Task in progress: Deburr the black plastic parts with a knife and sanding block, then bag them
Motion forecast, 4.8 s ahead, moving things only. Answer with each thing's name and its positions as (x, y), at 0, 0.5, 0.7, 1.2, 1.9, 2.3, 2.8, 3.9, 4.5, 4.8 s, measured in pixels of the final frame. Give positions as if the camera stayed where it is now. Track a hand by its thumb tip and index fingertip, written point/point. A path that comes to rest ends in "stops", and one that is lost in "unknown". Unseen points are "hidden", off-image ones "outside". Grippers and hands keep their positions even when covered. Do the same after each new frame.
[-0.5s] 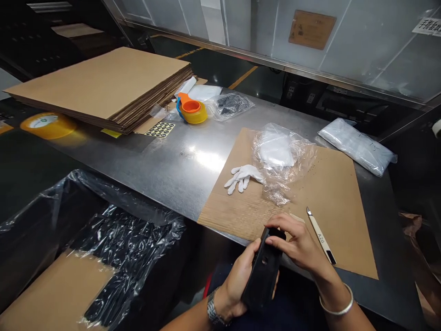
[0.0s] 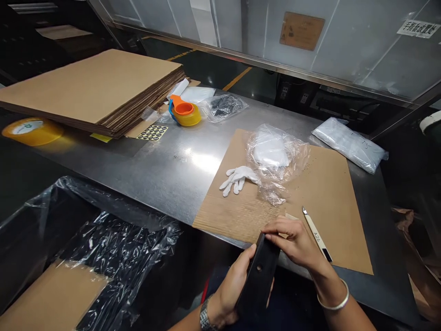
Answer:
black plastic housing: (259, 274) (260, 271) (256, 268) (255, 257) (259, 257) (273, 247) stops
left hand: (254, 244)/(271, 278) (252, 251)/(258, 253) (252, 240)/(268, 266) (245, 234)/(256, 243) unknown
right hand: (267, 236)/(260, 237) (272, 241)/(269, 235) (276, 229)/(273, 239) (256, 274)/(259, 230) (263, 244)/(267, 223) (281, 229)/(276, 225) (282, 232)/(279, 226) (281, 233)/(279, 226) (280, 237)/(282, 224) (279, 240)/(282, 225)

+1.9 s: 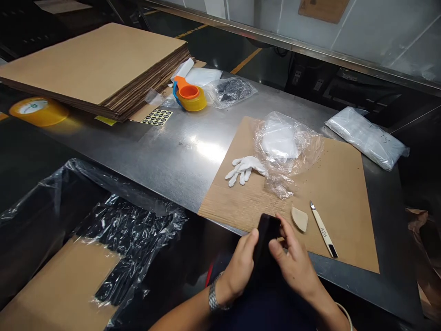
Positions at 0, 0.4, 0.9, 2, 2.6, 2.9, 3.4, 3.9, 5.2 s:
black plastic housing: (265, 250) (281, 242) (282, 242) (281, 243) stops
right hand: (270, 237)/(274, 217) (290, 225)/(284, 220) (291, 228)/(288, 221) (290, 229)/(288, 221) (289, 233)/(290, 219) (288, 235)/(290, 220) (289, 232)/(291, 220) (290, 227)/(287, 222) (292, 230)/(285, 221)

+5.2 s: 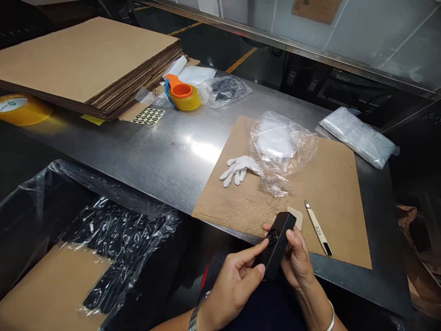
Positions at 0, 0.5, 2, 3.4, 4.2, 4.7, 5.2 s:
left hand: (268, 266)/(272, 238) (266, 260)/(276, 242) (267, 269)/(277, 245) (268, 264)/(276, 246) (268, 259)/(276, 251) (269, 266)/(274, 251) (268, 266)/(271, 253)
right hand: (287, 229)/(280, 221) (284, 229)/(282, 222) (282, 233)/(283, 220) (284, 234)/(288, 222) (286, 233)/(287, 224) (289, 235)/(285, 229) (288, 240)/(289, 225)

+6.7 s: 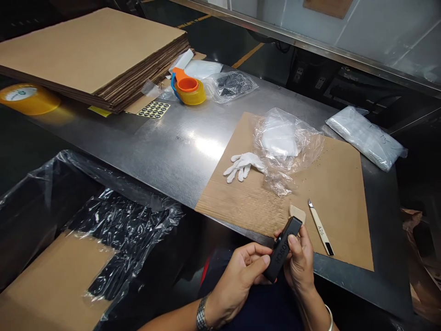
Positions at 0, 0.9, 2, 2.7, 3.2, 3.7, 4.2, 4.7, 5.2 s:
left hand: (273, 256)/(274, 255) (274, 259)/(273, 257) (278, 263)/(274, 260) (278, 268)/(276, 260) (277, 263)/(276, 253) (278, 265)/(283, 251) (276, 260)/(279, 251) (273, 254)/(282, 251) (274, 248)/(284, 255)

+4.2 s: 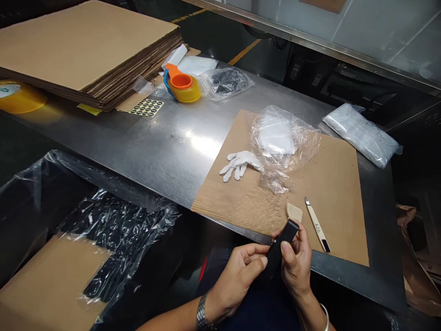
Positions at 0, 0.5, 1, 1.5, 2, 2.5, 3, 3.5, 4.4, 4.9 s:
black plastic housing: (280, 250) (279, 247) (278, 245) (275, 246) (277, 239) (274, 237) (261, 212) (262, 209) (263, 205) (263, 205)
left hand: (272, 258)/(276, 249) (269, 253)/(279, 249) (270, 247)/(280, 253) (271, 249)/(281, 253) (273, 272)/(281, 242) (268, 270)/(276, 239) (258, 221)/(259, 210) unknown
right hand: (283, 240)/(289, 221) (287, 231)/(284, 223) (284, 228)/(282, 220) (282, 228)/(281, 221) (283, 219)/(281, 217) (279, 221)/(282, 212) (282, 187)/(278, 180) (276, 153)/(276, 151) (302, 138)/(298, 141) (319, 138)/(315, 144)

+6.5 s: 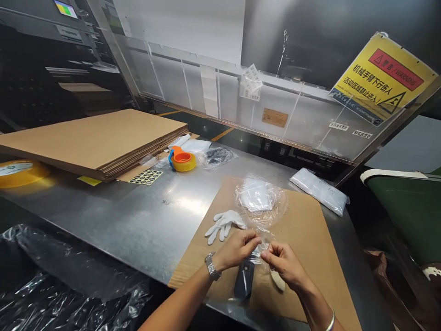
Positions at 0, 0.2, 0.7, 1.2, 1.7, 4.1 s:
black plastic housing: (245, 275) (245, 275) (245, 275) (248, 278) (248, 314) hidden
small clear plastic bag: (258, 252) (253, 248) (242, 255) (225, 264) (232, 258) hidden
left hand: (261, 238)/(254, 248) (250, 234)/(250, 239) (235, 256)/(236, 251) (218, 276)/(227, 269) (227, 281)/(233, 279) unknown
right hand: (262, 251)/(271, 261) (261, 249)/(267, 260) (249, 255)/(252, 261) (255, 281)/(255, 288) (253, 307)/(253, 324) unknown

